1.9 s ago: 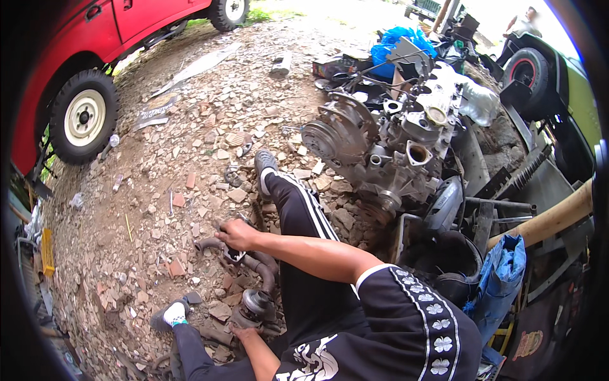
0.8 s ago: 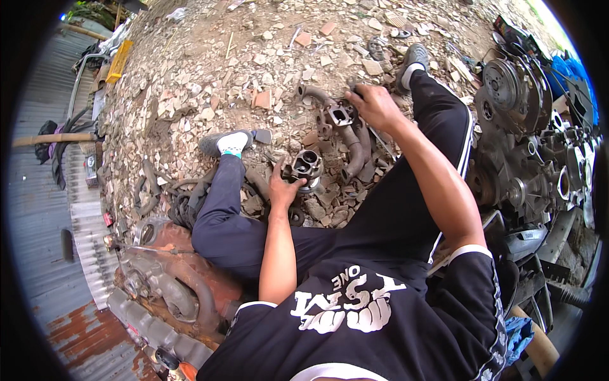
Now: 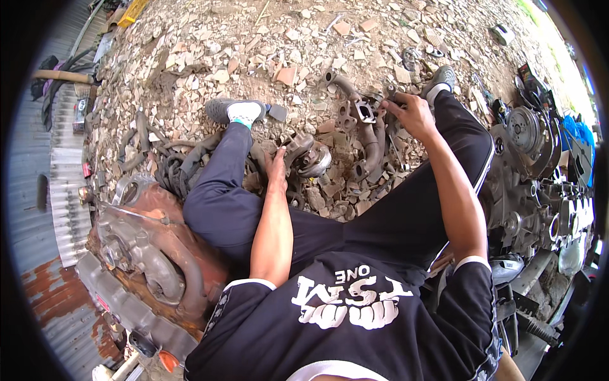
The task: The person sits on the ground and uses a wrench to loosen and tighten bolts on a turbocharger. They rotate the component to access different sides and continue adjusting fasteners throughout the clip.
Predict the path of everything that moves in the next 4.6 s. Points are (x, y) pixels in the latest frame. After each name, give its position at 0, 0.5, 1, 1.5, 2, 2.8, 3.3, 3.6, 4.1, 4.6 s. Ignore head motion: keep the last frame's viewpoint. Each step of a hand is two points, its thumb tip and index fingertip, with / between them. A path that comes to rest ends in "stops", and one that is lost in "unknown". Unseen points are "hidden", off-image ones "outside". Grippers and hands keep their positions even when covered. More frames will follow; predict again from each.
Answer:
metal turbocharger: (307, 155) (323, 150) (324, 157) (324, 154) (322, 153) (321, 154) (320, 154) (323, 154) (323, 153) (315, 152)
dark open-end wrench: (392, 98) (407, 127) (353, 163) (347, 177) (334, 175) (344, 167) (332, 171) (342, 175) (353, 156) (412, 120)
left hand: (286, 145)/(280, 146) (326, 137)/(307, 131) (319, 155)/(303, 145) (318, 145)/(305, 138) (317, 145)/(303, 137) (311, 142)/(307, 137) (312, 141)/(307, 136) (312, 141)/(302, 136) (310, 141)/(299, 135) (306, 138)/(291, 131)
right hand: (387, 102)/(396, 104) (407, 129)/(412, 131) (353, 161)/(354, 159) (345, 176)/(346, 172) (329, 177)/(337, 184) (344, 171)/(350, 178) (330, 179)/(326, 181) (339, 174)/(335, 179) (354, 153)/(351, 157) (414, 129)/(406, 129)

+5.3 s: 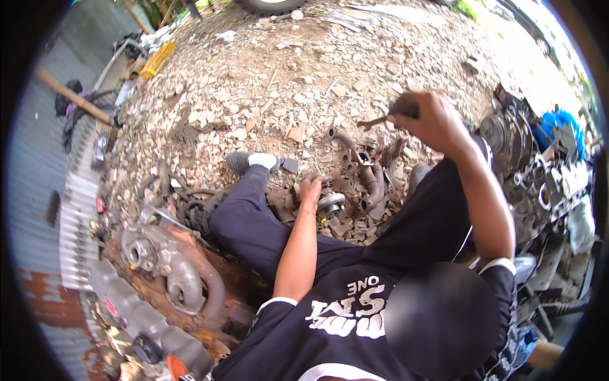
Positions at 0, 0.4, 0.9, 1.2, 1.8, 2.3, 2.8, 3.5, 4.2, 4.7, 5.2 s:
dark open-end wrench: (383, 120) (388, 123) (363, 110) (373, 114) (394, 125) (355, 170) (349, 187) (346, 192) (358, 185) (345, 191) (369, 174)
left hand: (322, 176)/(321, 174) (321, 173)/(317, 165) (334, 142)/(321, 126) (341, 125)/(327, 107) (339, 145)/(321, 129) (323, 177)/(316, 164) (312, 179)/(304, 178) (315, 178)/(307, 180) (316, 175)/(307, 178) (315, 176)/(306, 180) (315, 176)/(300, 179)
right hand: (394, 120)/(397, 116) (388, 113)/(386, 115) (369, 100)/(369, 103) (377, 105)/(375, 111) (397, 117)/(393, 122) (357, 165)/(359, 165) (345, 186)/(349, 187) (343, 191)/(349, 190) (351, 183)/(357, 183) (340, 193)/(347, 190) (363, 170)/(365, 174)

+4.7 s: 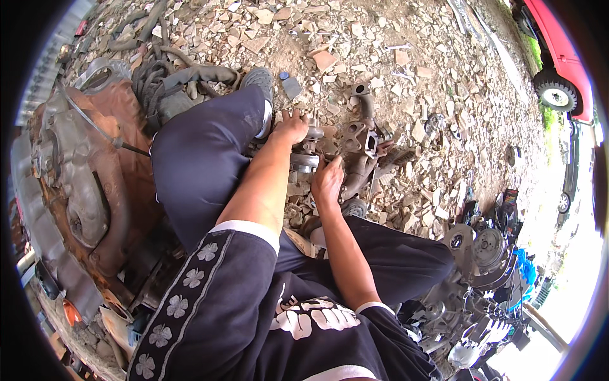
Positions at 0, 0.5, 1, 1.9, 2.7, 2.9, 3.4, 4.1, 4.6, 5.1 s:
metal turbocharger: (306, 150) (308, 150) (301, 148) (341, 126) (399, 238) (357, 195) (356, 177) (347, 160) (371, 162) (384, 174)
dark open-end wrench: (326, 160) (361, 161) hidden hidden hidden hidden hidden hidden (453, 250) (430, 244)
left hand: (307, 116)/(295, 111) (307, 116)/(290, 106) (308, 117)/(292, 122) (348, 131)/(330, 96) (273, 344)/(269, 243) (254, 310)/(234, 186) (280, 285)/(249, 165) (313, 266)/(278, 121) (350, 239)/(373, 121) (350, 240)/(382, 176)
right hand: (320, 158)/(329, 161) (360, 153)/(358, 156) (322, 151)/(315, 155) (352, 150)/(355, 143) (415, 291)/(473, 234) (380, 249)/(443, 201) (399, 236)/(451, 180) (400, 194)/(442, 142) (497, 237)/(489, 216) (469, 262)/(439, 249)

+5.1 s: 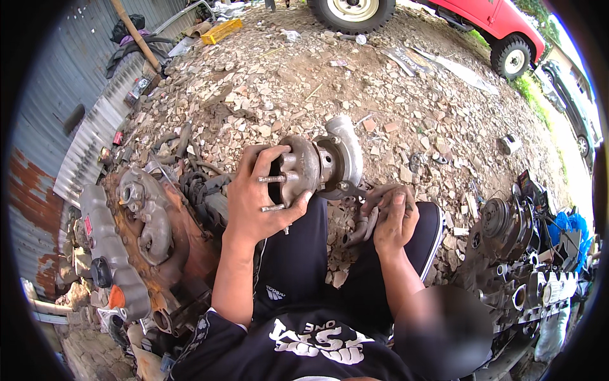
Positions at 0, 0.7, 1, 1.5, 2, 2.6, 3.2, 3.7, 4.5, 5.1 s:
metal turbocharger: (314, 167) (304, 170) (305, 167) (293, 163) (288, 167) (300, 167) (297, 165) (299, 171) (296, 165) (299, 171)
dark open-end wrench: (366, 195) (353, 173) (374, 171) (352, 197) (333, 166) (369, 193) (350, 208) (349, 172) (345, 213) (359, 180)
left hand: (303, 195)/(285, 149) (292, 205)/(273, 159) (294, 203)/(274, 156) (281, 191)/(255, 151) (279, 197)/(255, 154) (290, 198)/(265, 154) (286, 196)/(262, 153) (289, 209)/(267, 164) (290, 201)/(264, 157) (292, 211)/(267, 167)
right hand: (403, 193)/(383, 201) (352, 143)/(354, 160) (404, 150)/(388, 168) (347, 198)/(360, 199) (330, 136)/(339, 151) (358, 191)/(380, 197) (338, 200)/(360, 215) (350, 148)/(358, 167) (333, 212)/(352, 218) (374, 145)/(364, 161)

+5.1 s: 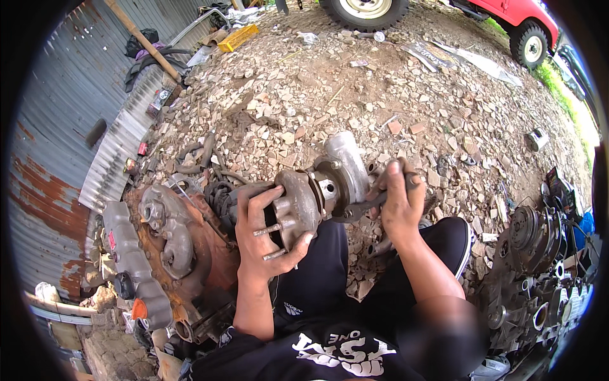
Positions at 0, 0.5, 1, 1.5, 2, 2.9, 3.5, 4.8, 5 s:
dark open-end wrench: (379, 200) (379, 223) (367, 228) (398, 198) (377, 224) (381, 223) (375, 223) (353, 234) (364, 221)
left hand: (308, 234)/(280, 190) (302, 228)/(273, 184) (304, 226)/(275, 181) (310, 226)/(283, 181) (310, 228)/(282, 182) (314, 228)/(286, 181) (314, 229)/(289, 185) (300, 223)/(272, 183) (299, 224)/(271, 184)
right hand: (394, 162)/(384, 178) (387, 218)/(389, 224) (363, 220)/(377, 230) (422, 169)/(401, 190) (398, 228)/(386, 226) (408, 213)/(396, 223) (383, 205)/(379, 217) (340, 244)/(359, 246) (362, 213)/(368, 223)

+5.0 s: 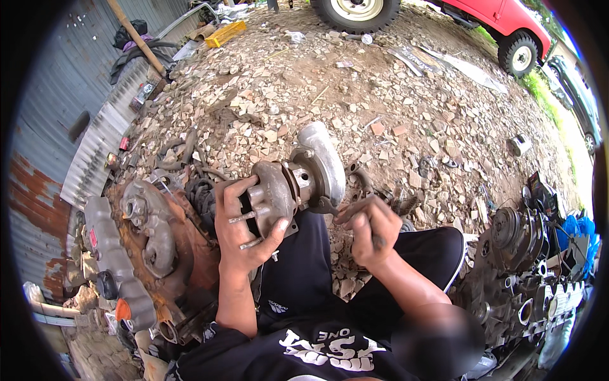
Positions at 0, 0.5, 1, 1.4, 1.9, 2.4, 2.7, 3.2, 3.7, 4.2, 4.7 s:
dark open-end wrench: (348, 219) (389, 201) (341, 232) (337, 234) (355, 200) (337, 235) (337, 234) (333, 247) (327, 237) (353, 197) (365, 216)
left hand: (283, 222)/(255, 181) (288, 227)/(257, 183) (283, 224)/(253, 181) (281, 223)/(251, 180) (281, 227)/(253, 183) (280, 224)/(250, 181) (281, 224)/(250, 180) (277, 225)/(246, 181) (271, 222)/(244, 181) (280, 224)/(252, 183) (294, 231)/(266, 183)
right hand: (347, 211)/(352, 221) (441, 175)/(404, 195) (328, 237)/(349, 243) (325, 229)/(341, 235) (359, 185)/(360, 175) (331, 251)/(340, 246) (328, 251)/(335, 246) (334, 268)/(333, 261) (313, 259)/(326, 253) (339, 195)/(344, 191) (347, 222)/(354, 205)

